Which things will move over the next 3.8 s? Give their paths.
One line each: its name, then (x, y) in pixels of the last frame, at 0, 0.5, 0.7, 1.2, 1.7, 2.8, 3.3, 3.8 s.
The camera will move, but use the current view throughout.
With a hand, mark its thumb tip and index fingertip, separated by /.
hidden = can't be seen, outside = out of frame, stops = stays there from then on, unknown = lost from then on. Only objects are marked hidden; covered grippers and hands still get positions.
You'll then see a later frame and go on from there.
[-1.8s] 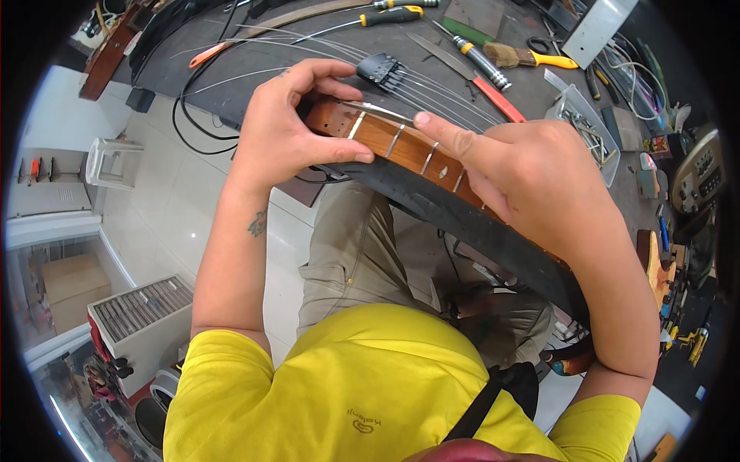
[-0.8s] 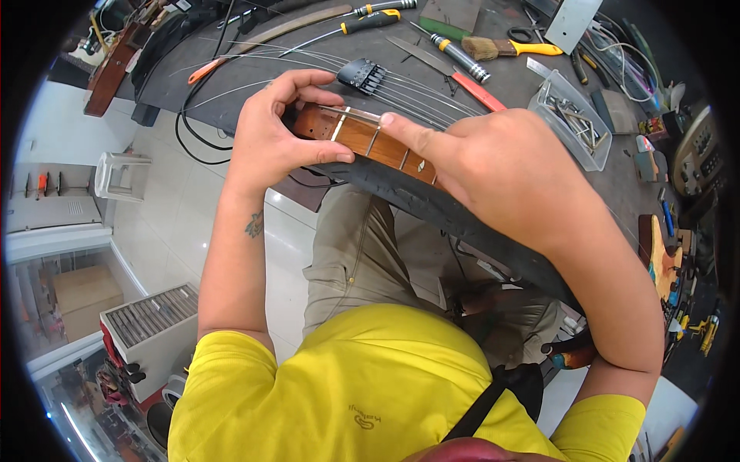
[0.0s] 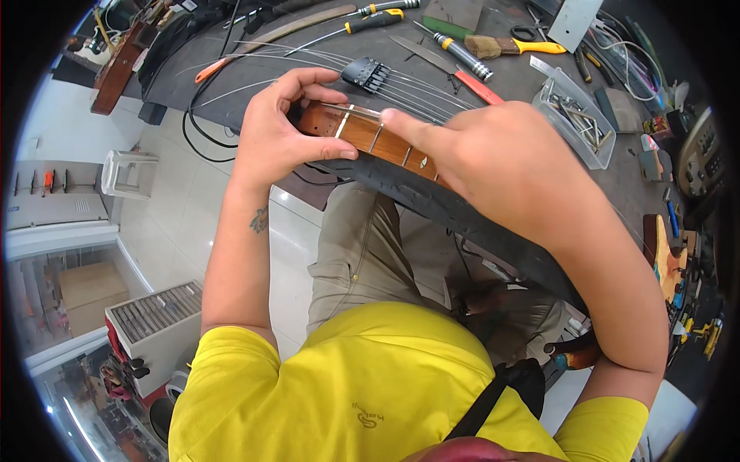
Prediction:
blue-handled file: (373, 115) (382, 116) (396, 121) (398, 123) (388, 121) (373, 124) (511, 42) (535, 48)
right hand: (451, 153)/(399, 116) (457, 153)/(395, 115) (460, 157)/(401, 116) (462, 157)/(405, 117) (464, 159)/(406, 117) (450, 159)/(395, 121) (518, 62)/(500, 22) (516, 115)/(526, 108)

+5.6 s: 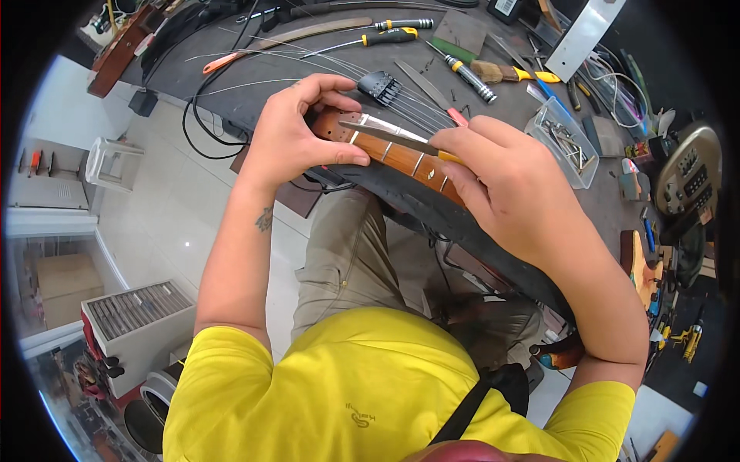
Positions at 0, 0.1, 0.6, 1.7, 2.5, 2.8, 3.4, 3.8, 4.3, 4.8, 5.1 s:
yellow-handled file: (425, 148) (426, 145) (417, 148) (417, 147) (424, 151) (425, 153) (413, 146) (424, 152) (418, 148) (420, 149) (474, 102)
right hand: (454, 163)/(452, 141) (453, 163)/(445, 143) (449, 171)/(451, 163) (447, 172)/(447, 162) (453, 177)/(450, 166) (454, 180)/(451, 168) (447, 174)/(444, 162) (449, 177)/(446, 166) (449, 175)/(448, 161) (448, 171)/(446, 160) (489, 129)/(489, 106)

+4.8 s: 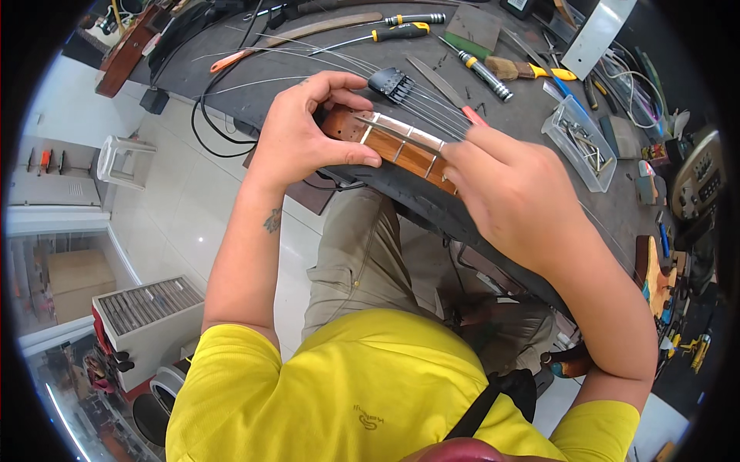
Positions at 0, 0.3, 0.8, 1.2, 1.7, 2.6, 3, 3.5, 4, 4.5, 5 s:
headless electric guitar with orange and blue body: (438, 171) (438, 171) (438, 171) (438, 171) (438, 171) (597, 274) (576, 241) (585, 251) (606, 278) (598, 260) (604, 265)
yellow-handled file: (432, 150) (487, 99) (495, 92) (517, 77) (625, 135) (630, 159) stops
black string clamp with guitar strings: (391, 84) (391, 84) (391, 84) (391, 84) (391, 84) (391, 84) (389, 84) (391, 77) (384, 47) (364, 65) (378, 62)
left hand: (376, 162)/(360, 82) (377, 165)/(360, 84) (380, 181)/(369, 101) (377, 172)/(380, 111) (375, 150)/(370, 124) (341, 102)/(345, 85) (366, 70)/(389, 49) (368, 82)/(398, 61) (357, 59)/(387, 23) (349, 70)/(370, 53) (357, 68)/(375, 48)
right hand: (462, 174)/(460, 161) (505, 130)/(505, 106) (519, 130)/(522, 113) (541, 96)/(543, 84) (630, 144)/(631, 139) (646, 349)/(650, 347) (637, 338)/(646, 335) (635, 338)/(644, 338) (626, 327)/(637, 327) (616, 315)/(623, 317) (617, 315)/(623, 319)

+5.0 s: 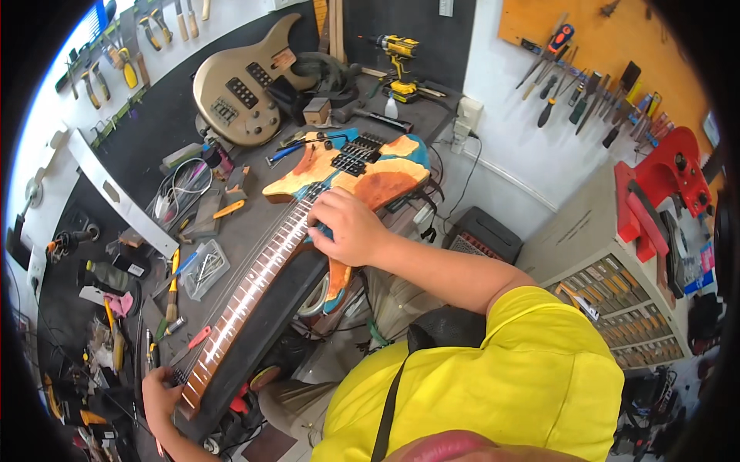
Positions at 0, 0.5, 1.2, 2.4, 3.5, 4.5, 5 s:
black string clamp with guitar strings: (173, 378) (142, 383) (204, 404) (196, 364) (207, 378) (235, 379) (237, 380)
left hand: (178, 388)/(166, 374) (152, 392)/(134, 373) (198, 400)/(199, 395) (180, 365)/(194, 343) (193, 381)/(205, 356) (217, 377)/(236, 363) (219, 378)/(236, 364)
right hand: (313, 230)/(316, 220) (317, 226)/(318, 215) (409, 79)/(414, 79) unknown

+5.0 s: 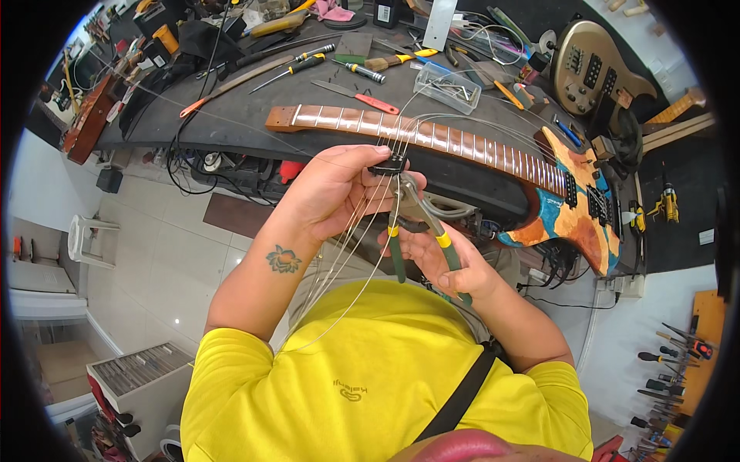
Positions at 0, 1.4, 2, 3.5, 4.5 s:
black string clamp with guitar strings: (388, 165) (385, 183) (382, 181) (382, 173) (382, 173)
green and yellow handled wire cutters: (419, 231) (410, 246) (409, 246) (403, 242) (401, 237)
left hand: (379, 142)/(403, 157) (382, 159)/(398, 175) (378, 159)/(395, 174) (372, 153)/(397, 166) (374, 157)/(395, 164)
right hand: (446, 280)/(394, 218) (433, 286)/(378, 246) (425, 283)/(378, 252) (419, 278)/(377, 249) (419, 273)/(372, 232)

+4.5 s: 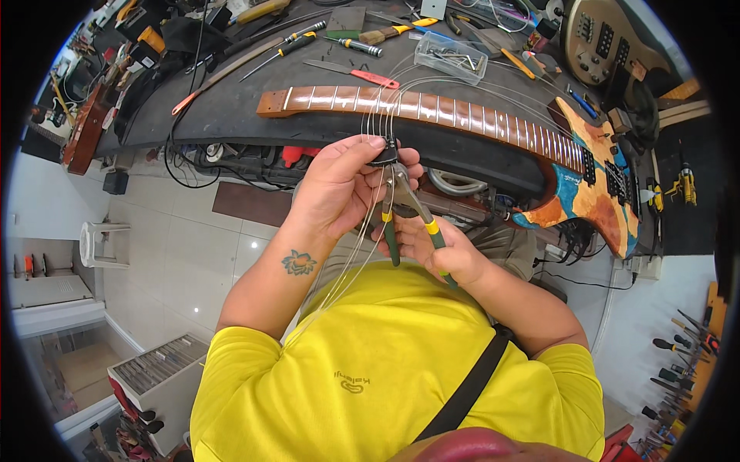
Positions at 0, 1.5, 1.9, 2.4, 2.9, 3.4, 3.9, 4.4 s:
black string clamp with guitar strings: (384, 154) (383, 147) (382, 150) (367, 142) (376, 148) (376, 157) stops
left hand: (374, 138)/(398, 143) (366, 129)/(396, 136) (367, 132)/(395, 137) (352, 127)/(380, 131) (362, 130)/(390, 137) (369, 136)/(385, 144) (369, 137)/(382, 146) (362, 134)/(378, 145)
right hand: (429, 258)/(379, 216) (421, 259)/(373, 222) (416, 258)/(375, 223) (427, 260)/(372, 218) (432, 259)/(376, 220) (434, 259)/(373, 221) (430, 261)/(375, 221) (419, 264)/(382, 236)

